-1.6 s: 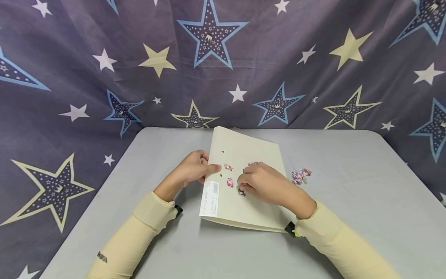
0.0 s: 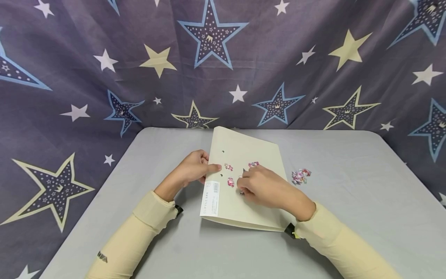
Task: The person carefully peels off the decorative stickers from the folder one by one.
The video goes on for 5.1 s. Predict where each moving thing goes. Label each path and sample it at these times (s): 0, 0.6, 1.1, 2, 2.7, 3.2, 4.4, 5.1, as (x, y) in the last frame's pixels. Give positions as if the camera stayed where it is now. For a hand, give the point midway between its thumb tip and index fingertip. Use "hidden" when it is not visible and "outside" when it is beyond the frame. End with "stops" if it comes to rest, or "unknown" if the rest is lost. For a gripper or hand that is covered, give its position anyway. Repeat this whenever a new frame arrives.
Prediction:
dark cartoon sticker: (242, 192) (245, 192) (262, 180) (291, 161) hidden hidden hidden hidden
right hand: (242, 191) (246, 189) (257, 177) (289, 160) (293, 163) (276, 168) (257, 179) (256, 180)

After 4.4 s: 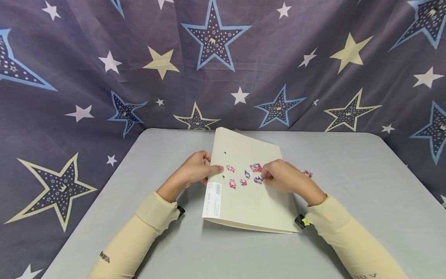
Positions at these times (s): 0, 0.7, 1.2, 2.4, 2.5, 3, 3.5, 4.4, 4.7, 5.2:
purple and white cartoon sticker: (259, 180) (258, 181) (258, 181) (258, 181) (258, 181) (258, 180) (258, 180) (259, 180) (261, 177) (281, 161)
right hand: (258, 180) (257, 181) (257, 180) (257, 181) (257, 180) (258, 179) (258, 179) (258, 177) (262, 173) (282, 160)

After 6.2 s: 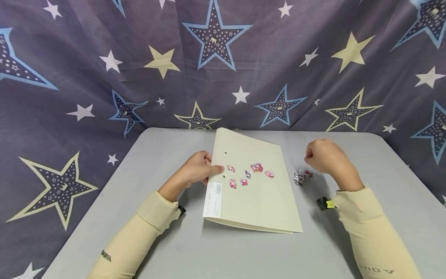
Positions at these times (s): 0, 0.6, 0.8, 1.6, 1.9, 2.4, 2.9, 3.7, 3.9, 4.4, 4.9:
right hand: (302, 159) (284, 164) (278, 167) (269, 173) (267, 173) (266, 175) (263, 175) (263, 174) stops

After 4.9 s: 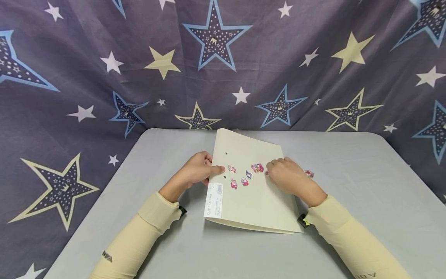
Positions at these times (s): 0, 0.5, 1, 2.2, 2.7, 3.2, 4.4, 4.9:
pale pink cartoon sticker: hidden (270, 170) hidden (302, 173) stops
right hand: (265, 172) (269, 168) (275, 165) (308, 162) (307, 162) (302, 163) (267, 168) (251, 175)

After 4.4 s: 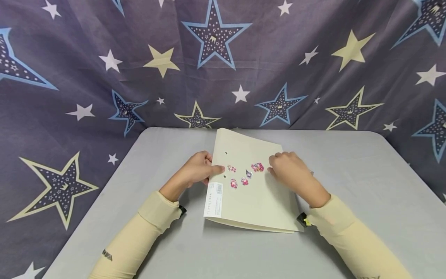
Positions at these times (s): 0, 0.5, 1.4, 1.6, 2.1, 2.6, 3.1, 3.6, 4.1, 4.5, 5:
bright pink cartoon sticker: (234, 184) (234, 184) (234, 184) (234, 184) (234, 183) (234, 183) (233, 183) (234, 182) (234, 181) (239, 173) (270, 150)
right hand: (266, 167) (250, 174) (232, 185) (232, 184) (231, 185) (230, 185) (230, 187) (231, 183) (233, 182) (240, 174) (269, 152)

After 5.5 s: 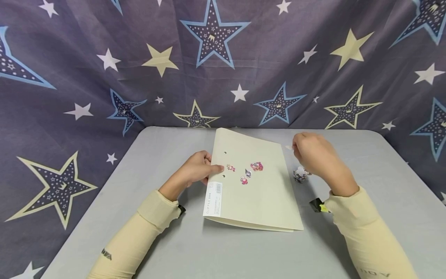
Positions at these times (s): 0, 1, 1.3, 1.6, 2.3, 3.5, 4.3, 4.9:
right hand: (289, 147) (304, 156) (295, 155) (279, 156) (256, 163) (246, 173) stops

